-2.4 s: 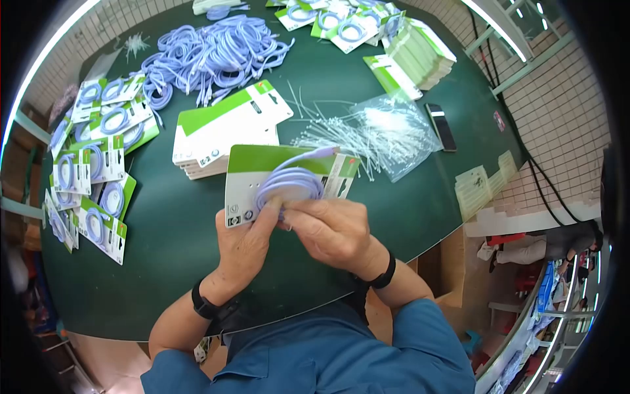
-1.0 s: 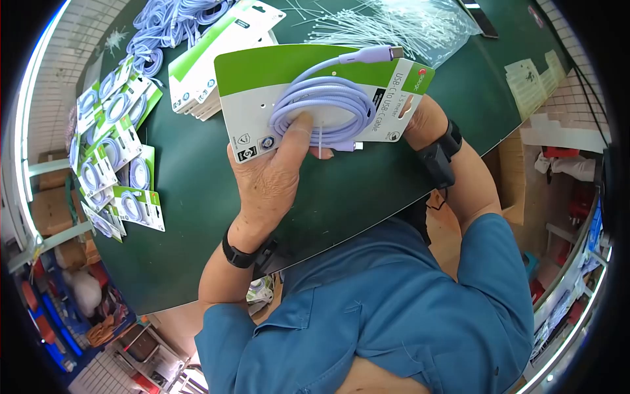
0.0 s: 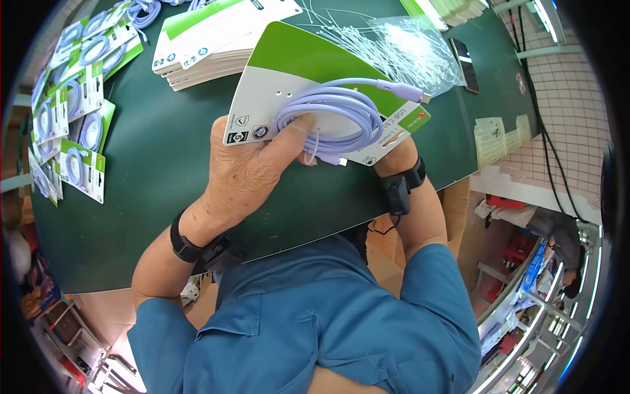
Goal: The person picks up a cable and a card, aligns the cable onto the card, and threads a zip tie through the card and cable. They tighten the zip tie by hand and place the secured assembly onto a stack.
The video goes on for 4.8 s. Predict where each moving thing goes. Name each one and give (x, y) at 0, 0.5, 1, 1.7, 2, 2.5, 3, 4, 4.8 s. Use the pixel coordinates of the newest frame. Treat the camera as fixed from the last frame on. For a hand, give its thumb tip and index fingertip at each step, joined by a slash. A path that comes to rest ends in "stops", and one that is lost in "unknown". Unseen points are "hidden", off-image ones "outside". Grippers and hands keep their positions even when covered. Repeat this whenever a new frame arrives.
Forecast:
green and white packaging card: (320, 98) (316, 106) (315, 118) (317, 120) (324, 121) (310, 111) (305, 118) (259, 102) (264, 144)
coiled lavender USB cable: (329, 120) (326, 123) (312, 129) (319, 142) (329, 140) (317, 129) (312, 135) (245, 101) (248, 150)
left hand: (306, 119)/(310, 104) (304, 125)/(310, 112) (301, 134)/(307, 101) (302, 155)/(307, 125) (300, 156)/(305, 127) (303, 136)/(302, 116) (298, 139)/(302, 121) (252, 119)/(238, 88) (235, 152)/(233, 114)
right hand: (352, 95)/(295, 100) (318, 129)/(311, 93) (297, 114)/(302, 100) (309, 89)/(313, 93) (303, 105)/(312, 94) (299, 105)/(306, 92) (300, 100)/(309, 94) (320, 88)/(307, 76) (295, 131)/(287, 108)

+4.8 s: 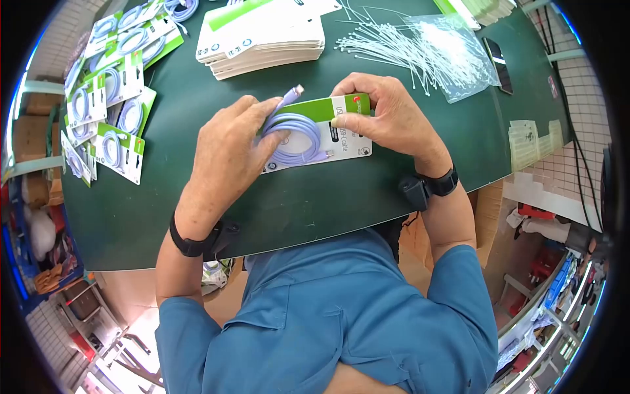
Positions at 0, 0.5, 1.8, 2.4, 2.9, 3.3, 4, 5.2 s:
green and white packaging card: (307, 132) (313, 112) (314, 95) (344, 111) (347, 116) (349, 119) (360, 138) (362, 134)
coiled lavender USB cable: (291, 137) (303, 125) (316, 108) (329, 120) (331, 124) (334, 127) (346, 144) (346, 140)
white zip tie: hidden (310, 97) (313, 84) (324, 93) (323, 97) (327, 100) (342, 115) hidden
white zip tie: hidden hidden (374, 54) (374, 54) (367, 63) (358, 75) (367, 86) (343, 102)
left hand: (278, 138)/(277, 102) (289, 126)/(297, 101) (295, 110)/(299, 99) (306, 119)/(308, 114) (307, 124)/(309, 119) (310, 125)/(313, 121) (327, 142)/(325, 138) (325, 141)/(327, 132)
right hand: (338, 120)/(330, 99) (325, 110)/(326, 95) (335, 107)/(339, 94) (382, 63)/(384, 59) (373, 66)/(380, 67) (365, 79)/(372, 75) (360, 69)/(359, 78) (337, 83)/(339, 92)

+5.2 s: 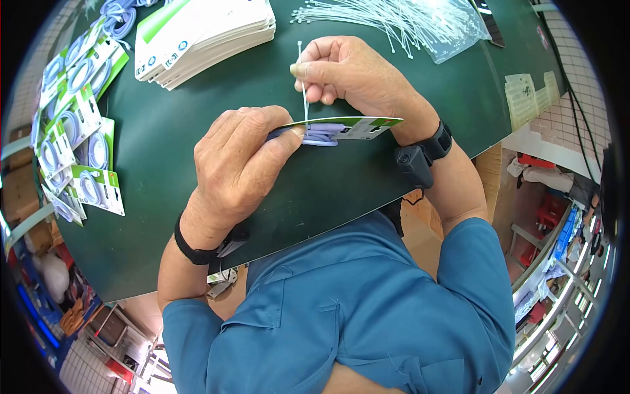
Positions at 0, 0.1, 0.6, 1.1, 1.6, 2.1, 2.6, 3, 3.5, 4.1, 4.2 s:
green and white packaging card: (335, 125) (335, 125) (336, 126) (332, 130) (279, 133) (285, 142) (287, 142) (290, 143) (295, 144) (292, 146) (290, 146)
coiled lavender USB cable: (317, 135) (317, 135) (321, 136) (316, 143) (275, 134) (280, 138) (284, 138) (287, 142) stops
white zip tie: hidden hidden hidden hidden (287, 153) (295, 158) (298, 160) (300, 164) (304, 167) stops
white zip tie: (304, 91) (307, 122) (308, 130) (312, 142) (256, 97) (252, 95) (255, 89) (260, 85) (265, 85) (257, 107) (257, 114)
left hand: (293, 140)/(291, 132) (292, 142)/(290, 134) (292, 137)/(292, 133) (285, 141)/(284, 140) (262, 116)/(257, 108) (261, 125)/(260, 113) (264, 126)/(266, 114) (268, 130)/(269, 118) (271, 132)/(273, 124) (274, 122)/(272, 115) (270, 122)/(270, 115)
right hand: (296, 66)/(301, 75) (294, 93)/(300, 97) (297, 93)/(300, 103) (295, 95)/(287, 95) (285, 101)/(271, 84) (271, 95)/(274, 86) (269, 84)/(274, 80) (271, 75)/(279, 70) (274, 67)/(282, 65) (279, 101)/(262, 97) (281, 109)/(262, 103)

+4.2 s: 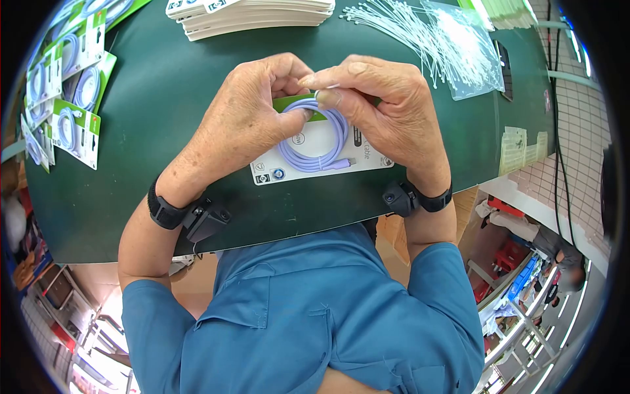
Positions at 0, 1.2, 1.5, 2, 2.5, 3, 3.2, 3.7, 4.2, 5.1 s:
green and white packaging card: (315, 137) (295, 134) (290, 137) (287, 138) (288, 139) (291, 154) (299, 151) (336, 140) (335, 129) (344, 155)
coiled lavender USB cable: (313, 135) (294, 134) (293, 137) (290, 138) (291, 137) (296, 147) (297, 144) (296, 146) (299, 135) (327, 155)
white zip tie: (320, 164) (305, 165) (302, 168) (299, 169) hidden hidden hidden hidden hidden hidden
white zip tie: (320, 92) (313, 103) (314, 110) (311, 107) (301, 107) (300, 110) (303, 111) (281, 106) (283, 99) (325, 98)
left hand: (302, 106)/(302, 99) (275, 108)/(293, 95) (269, 113)/(288, 100) (266, 113)/(286, 101) (273, 116)/(284, 104) (288, 122)/(293, 108) (292, 122)/(297, 112) (275, 114)/(292, 94) (284, 107)/(294, 90) (297, 147)/(337, 123)
right hand: (325, 96)/(309, 83) (324, 132)/(328, 132) (323, 139)/(329, 142) (310, 127)/(326, 134) (307, 133)/(305, 132) (312, 135)/(303, 132) (314, 145)/(306, 135) (368, 56)/(369, 45) (339, 128)/(313, 89) (337, 90)/(342, 85)

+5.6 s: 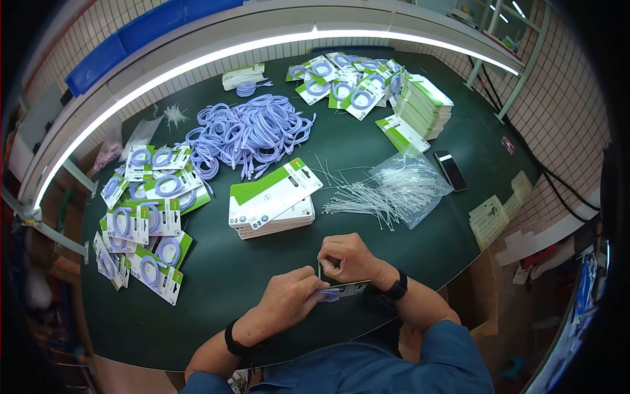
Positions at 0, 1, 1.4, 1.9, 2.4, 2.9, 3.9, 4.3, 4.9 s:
green and white packaging card: (337, 291) (308, 237) (308, 241) (305, 242) (315, 241) (320, 240) stops
coiled lavender USB cable: (328, 295) (303, 254) (304, 257) (303, 255) (317, 254) (326, 256) stops
left hand: (321, 297)/(325, 286) (294, 253)/(287, 239) (293, 254)/(291, 242) (290, 252)/(286, 235) (309, 243)/(309, 236) (324, 245)/(325, 237) (323, 243)/(324, 233) (317, 242)/(316, 233) (324, 245)/(323, 240)
right hand: (327, 259)/(326, 258) (316, 256)/(308, 240) (317, 259)/(309, 249) (314, 254)/(307, 241) (329, 245)/(314, 235) (340, 236)/(319, 232) (340, 233)/(322, 229) stops

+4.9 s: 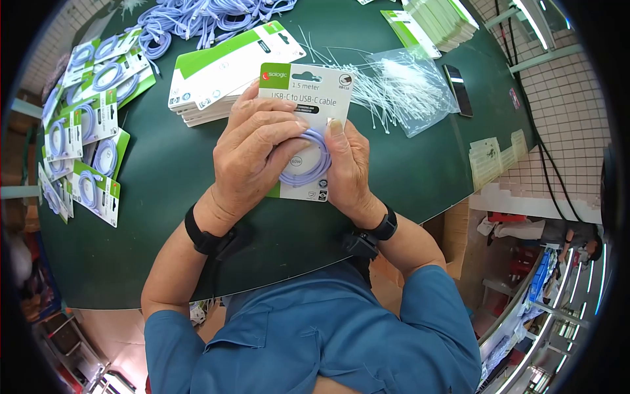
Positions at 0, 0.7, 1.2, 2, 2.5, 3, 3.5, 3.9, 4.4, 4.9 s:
green and white packaging card: (301, 131) (315, 109) (303, 140) (269, 131) (278, 137) (280, 143) (277, 134) (275, 127) (278, 132) (284, 126)
coiled lavender USB cable: (300, 156) (305, 132) (290, 157) (274, 135) (282, 141) (281, 151) (280, 139) (279, 137) (280, 140) (284, 139)
left hand: (301, 135)/(301, 125) (302, 144)/(279, 96) (273, 158)/(273, 131) (258, 128)/(252, 115) (274, 130)/(268, 117) (273, 132)/(269, 119) (270, 127)/(270, 112) (267, 125)/(262, 110) (260, 124)/(260, 115) (278, 150)/(276, 121)
right hand: (334, 121)/(305, 113) (347, 105)/(320, 97) (333, 109)/(360, 66) (289, 141)/(288, 118) (320, 119)/(319, 101) (277, 144)/(268, 118) (349, 95)/(350, 86) (346, 97)/(352, 94) (346, 95)/(352, 94) (353, 95)/(351, 92)

